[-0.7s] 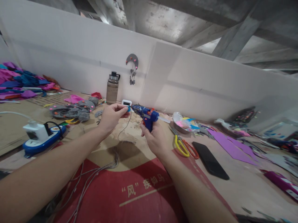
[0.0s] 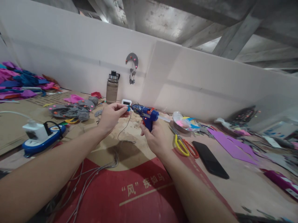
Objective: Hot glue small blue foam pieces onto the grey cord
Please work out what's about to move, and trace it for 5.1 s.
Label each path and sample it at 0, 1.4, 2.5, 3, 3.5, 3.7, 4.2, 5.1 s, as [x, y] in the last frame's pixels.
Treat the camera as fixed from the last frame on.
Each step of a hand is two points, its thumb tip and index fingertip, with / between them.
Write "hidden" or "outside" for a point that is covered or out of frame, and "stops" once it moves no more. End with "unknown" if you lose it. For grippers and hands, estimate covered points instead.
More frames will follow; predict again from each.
blue hot glue gun: [147, 114] [147, 114] [147, 114] [149, 113] [141, 120] [139, 122] stops
small blue foam piece: [129, 108] [128, 109] [128, 110] [129, 109] [130, 110] [131, 111] [137, 118] [139, 120]
left hand: [128, 107]/[128, 107] [128, 107]/[127, 108] [129, 107]/[127, 108] [129, 107]/[128, 108] [129, 109]/[129, 110] [130, 111]/[130, 112] [138, 116]/[137, 117] [140, 118]/[140, 118]

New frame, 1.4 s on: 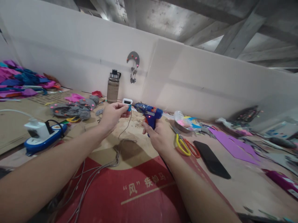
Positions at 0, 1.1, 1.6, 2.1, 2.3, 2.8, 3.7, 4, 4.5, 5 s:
blue hot glue gun: [149, 113] [149, 113] [151, 112] [143, 119] [141, 121] stops
small blue foam piece: [129, 108] [130, 109] [130, 108] [131, 109] [133, 110] [139, 117] [140, 119] [141, 119] [143, 120] [141, 123]
left hand: [130, 106]/[129, 107] [130, 106]/[129, 107] [131, 106]/[129, 107] [131, 108]/[130, 109] [131, 110]/[131, 111] [139, 116]/[138, 116] [142, 117]/[142, 117] [143, 117]/[142, 118] [143, 118]/[143, 117] [140, 113]/[141, 120]

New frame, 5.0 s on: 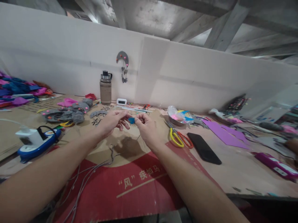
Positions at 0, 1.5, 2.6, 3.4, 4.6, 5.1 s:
blue hot glue gun: [131, 119] [131, 119] [131, 119] [131, 119] [131, 119] [138, 114]
small blue foam piece: [132, 121] [129, 123] [128, 122] [131, 122] [109, 99] [116, 103]
left hand: [130, 111]/[132, 118] [121, 109]/[120, 118] unknown
right hand: [136, 118]/[137, 120] [133, 122]/[133, 124] [133, 121]/[133, 123] [134, 120]/[132, 120] [127, 125]/[123, 126] unknown

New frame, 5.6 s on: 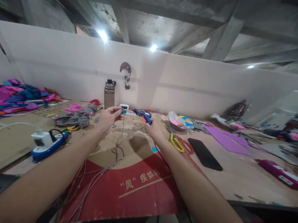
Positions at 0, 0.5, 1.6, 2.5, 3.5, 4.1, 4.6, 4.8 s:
blue hot glue gun: [144, 115] [146, 110] [138, 114] [137, 115] [137, 115] [138, 115] [143, 117] [142, 125]
right hand: [145, 124]/[145, 122] [144, 119]/[145, 118] [138, 124]/[138, 118] [138, 124]/[138, 116] [138, 125]/[138, 119] [138, 125]/[138, 119] [141, 124]/[141, 122] [144, 129]/[145, 130]

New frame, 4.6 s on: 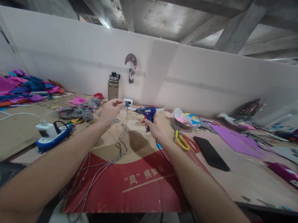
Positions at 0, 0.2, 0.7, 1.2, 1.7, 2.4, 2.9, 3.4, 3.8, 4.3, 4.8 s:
blue hot glue gun: [148, 112] [146, 120] hidden hidden hidden hidden hidden hidden hidden hidden hidden
small blue foam piece: [127, 104] [130, 106] [136, 115] [138, 116] [138, 116] [139, 117] [139, 118] [139, 119] stops
left hand: [126, 103]/[126, 104] [129, 106]/[129, 105] [135, 115]/[136, 114] [139, 114]/[138, 116] [139, 114]/[138, 115] [140, 115]/[138, 116] [139, 116]/[139, 117] [139, 117]/[139, 118] [140, 116]/[140, 117] [140, 116]/[139, 120] [140, 117]/[141, 117]
right hand: [146, 119]/[146, 117] [148, 125]/[149, 125] [137, 119]/[142, 116] [141, 119]/[140, 119] [142, 117]/[141, 119] [143, 117]/[143, 119] [143, 117]/[142, 119] [143, 118]/[142, 120] stops

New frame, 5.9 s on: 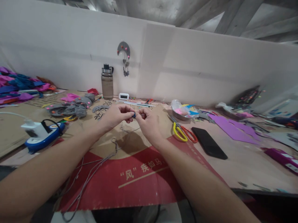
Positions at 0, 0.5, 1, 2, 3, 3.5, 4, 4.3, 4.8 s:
blue hot glue gun: hidden [136, 116] [136, 116] [136, 116] [136, 116] [136, 116] [143, 106] [147, 100] [136, 100]
small blue foam piece: [134, 115] [132, 113] [133, 115] [133, 115] [112, 95] [114, 95] [118, 96] [116, 97] [117, 98]
left hand: [136, 114]/[136, 114] [132, 111]/[132, 113] [134, 111]/[134, 115] [133, 112]/[133, 114] [112, 93]/[111, 94] [114, 93]/[113, 93] [118, 96]/[117, 94] [117, 96]/[113, 94] [118, 99]/[117, 98]

